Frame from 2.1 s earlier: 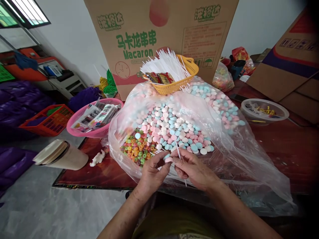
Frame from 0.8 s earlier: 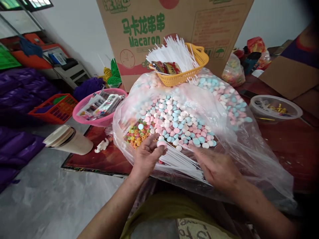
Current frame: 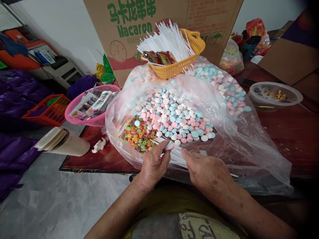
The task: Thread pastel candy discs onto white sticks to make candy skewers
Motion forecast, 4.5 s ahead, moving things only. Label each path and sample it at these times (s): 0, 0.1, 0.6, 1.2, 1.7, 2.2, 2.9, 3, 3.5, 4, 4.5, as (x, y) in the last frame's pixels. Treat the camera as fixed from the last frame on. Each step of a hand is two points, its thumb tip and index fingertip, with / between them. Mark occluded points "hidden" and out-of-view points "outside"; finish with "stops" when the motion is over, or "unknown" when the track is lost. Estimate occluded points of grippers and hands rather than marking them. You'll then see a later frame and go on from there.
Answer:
white skewer stick: (179, 151) (179, 151) (182, 154) (175, 158) (170, 156) (177, 150) (169, 158) (169, 157) (187, 135) (185, 132) (198, 129)
pink and blue candy disc pair: (169, 146) (169, 146) (174, 146) (175, 158) (171, 156) (178, 151) (169, 159) (170, 157) (188, 136) (186, 133) (198, 132)
green candy ring: hidden hidden hidden hidden hidden (175, 147) (165, 156) (166, 155) (186, 132) (183, 129) (198, 125)
left hand: (170, 151)/(169, 142) (171, 152)/(170, 143) (175, 151)/(176, 143) (145, 145)/(148, 144) (152, 147)/(150, 145) (150, 149)/(152, 146) (150, 146)/(146, 145) (153, 146)/(150, 146) (170, 138)/(170, 133) (166, 138)/(167, 131) (170, 146)/(175, 143)
right hand: (192, 162)/(182, 156) (191, 162)/(181, 155) (188, 158)/(184, 163) (179, 159)/(181, 165) (176, 161)/(178, 168) (178, 157)/(182, 166) (176, 163)/(176, 169) (177, 163)/(176, 169) (185, 141)/(185, 144) (181, 139)/(183, 138) (186, 141)/(186, 136)

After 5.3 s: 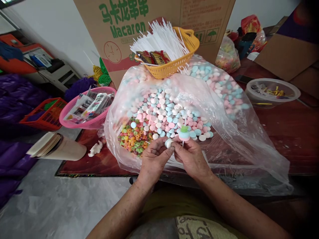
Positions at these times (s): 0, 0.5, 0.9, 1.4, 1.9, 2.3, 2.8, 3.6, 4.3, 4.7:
white skewer stick: (184, 133) (182, 158) (179, 160) (175, 159) (175, 159) (166, 155) (165, 157) (167, 154) (165, 160) (174, 134)
pink and blue candy disc pair: (184, 135) (184, 159) (181, 162) (177, 160) (176, 160) (170, 158) (168, 160) (171, 158) (169, 163) (177, 138)
green candy ring: (184, 129) (178, 155) (175, 157) (172, 156) (169, 155) (166, 155) (164, 157) (167, 155) (165, 160) (174, 135)
white and blue candy disc pair: (169, 143) (161, 140) (164, 144) (167, 147) (171, 153) (162, 151) (160, 153) (164, 151) (161, 157) (172, 132)
left hand: (173, 149)/(169, 141) (164, 144)/(159, 137) (162, 150)/(162, 142) (166, 153)/(168, 146) (165, 142)/(173, 149) (137, 147)/(139, 145) (140, 146)/(140, 144) (150, 153)/(150, 149) (153, 156)/(150, 154) (158, 142)/(158, 135)
right hand: (173, 142)/(173, 142) (190, 166)/(190, 173) (187, 169)/(185, 174) (182, 169)/(179, 171) (176, 165)/(180, 175) (173, 161)/(179, 171) (172, 164)/(175, 173) (174, 163)/(177, 173) (174, 168)/(177, 177) (175, 146)/(178, 152)

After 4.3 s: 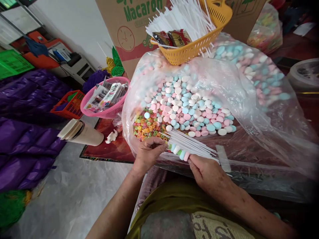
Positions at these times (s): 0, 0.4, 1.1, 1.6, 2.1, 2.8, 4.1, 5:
white skewer stick: (179, 152) (191, 126) (193, 118) (194, 144) (185, 144) (181, 141) (296, 134) (296, 141)
pink and blue candy disc pair: (184, 155) (194, 131) (194, 125) (201, 150) (192, 150) (185, 148) (301, 143) (297, 143)
green candy ring: (180, 153) (191, 127) (193, 118) (195, 146) (187, 146) (182, 143) hidden (294, 136)
white and blue candy disc pair: (176, 149) (188, 124) (194, 114) (190, 142) (183, 142) (179, 139) (295, 135) (290, 133)
blue and white candy disc pair: hidden hidden (182, 131) (170, 131) (172, 132) (174, 133) (288, 126) (284, 125)
left hand: (168, 147)/(165, 145) (172, 134)/(173, 126) (180, 131)/(180, 126) (175, 134)/(171, 128) (172, 138)/(174, 130) (174, 136)/(175, 130) (200, 151)/(200, 147) (181, 131)/(180, 134)
right hand: (189, 161)/(192, 170) (192, 138)/(194, 145) (181, 129)/(183, 131) (207, 158)/(208, 167) (198, 158)/(195, 164) (188, 153)/(192, 164) (287, 137)/(288, 148) (207, 142)/(204, 145)

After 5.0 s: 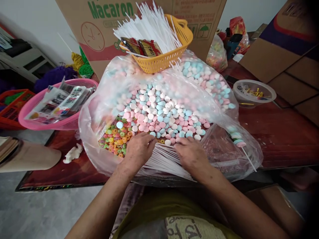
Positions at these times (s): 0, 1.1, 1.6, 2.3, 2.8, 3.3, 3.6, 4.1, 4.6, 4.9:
white skewer stick: hidden hidden (185, 136) (174, 155) (170, 153) (172, 155) (173, 156) (191, 155) (167, 161) (157, 162)
blue and white candy disc pair: hidden (169, 149) (169, 143) (159, 142) (158, 143) (163, 145) (169, 153) (192, 156) (168, 161) (158, 162)
left hand: (156, 141)/(155, 144) (170, 151)/(167, 147) (170, 150)/(169, 139) (161, 145)/(159, 140) (158, 149)/(158, 141) (164, 150)/(163, 143) (166, 157)/(168, 150) (168, 145)/(170, 141) (135, 149)/(134, 150) (139, 156)/(136, 148)

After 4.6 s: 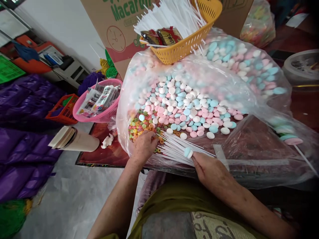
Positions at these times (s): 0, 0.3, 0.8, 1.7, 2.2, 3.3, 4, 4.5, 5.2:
white skewer stick: (188, 153) (177, 153) (181, 153) (179, 152) (186, 153) (199, 125) (196, 150) (193, 150) (193, 139)
blue and white candy disc pair: (188, 153) (178, 153) (182, 153) (180, 153) (187, 153) (199, 128) (199, 152) (195, 152) (195, 142)
orange candy ring: hidden hidden (160, 139) (176, 150) (184, 150) (198, 120) (193, 147) (189, 147) (191, 137)
pink and white candy disc pair: hidden hidden hidden hidden hidden (188, 134) (176, 131) (178, 134) (187, 132)
left hand: (155, 140)/(155, 141) (160, 145)/(157, 139) (163, 141)/(158, 140) (161, 144)/(160, 142) (181, 143)/(180, 144) (191, 140)/(187, 130) (176, 137)/(174, 128) (177, 141)/(180, 133) (179, 136)/(175, 124)
right hand: (197, 160)/(196, 166) (188, 161)/(185, 164) (192, 161)/(189, 164) (188, 160)/(188, 166) (195, 158)/(194, 164) (191, 136)/(191, 138) (206, 161)/(207, 169) (208, 165)/(205, 169) (195, 148)/(198, 158)

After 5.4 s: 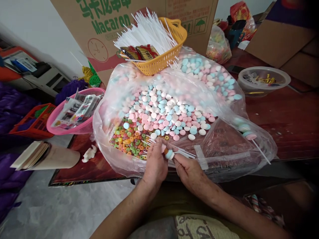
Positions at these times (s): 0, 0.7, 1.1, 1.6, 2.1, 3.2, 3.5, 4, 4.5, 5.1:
white skewer stick: (168, 152) (186, 148) (181, 149) (180, 151) (184, 149) (181, 147) (180, 149) (181, 150) (180, 150) (182, 146)
blue and white candy disc pair: (170, 155) (190, 152) (186, 152) (185, 153) (188, 153) (186, 151) (186, 153) (186, 153) (186, 154) (187, 148)
orange candy ring: (166, 151) (186, 148) (182, 149) (181, 151) (185, 149) (182, 147) (182, 150) (182, 150) (181, 151) (183, 146)
pink and white candy disc pair: (163, 148) (181, 146) (176, 145) (176, 148) (181, 146) (177, 145) (177, 146) (177, 147) (177, 148) (179, 144)
yellow candy ring: hidden hidden (166, 138) (165, 139) (177, 143) (173, 142) (173, 143) (173, 143) (172, 145) (175, 143)
left hand: (164, 137)/(168, 146) (169, 137)/(168, 137) (165, 138)/(162, 137) (166, 140)/(162, 137) (172, 143)/(168, 133) (169, 138)/(165, 136) (171, 140)/(167, 139) (172, 140)/(168, 139) (169, 140)/(166, 139) (173, 142)/(174, 140)
right hand: (173, 161)/(171, 168) (196, 157)/(196, 165) (194, 159)/(192, 164) (195, 163)/(192, 166) (193, 158)/(194, 167) (191, 156)/(192, 164) (193, 160)/(192, 165) (193, 160)/(192, 166) (193, 161)/(192, 167) (192, 153)/(190, 158)

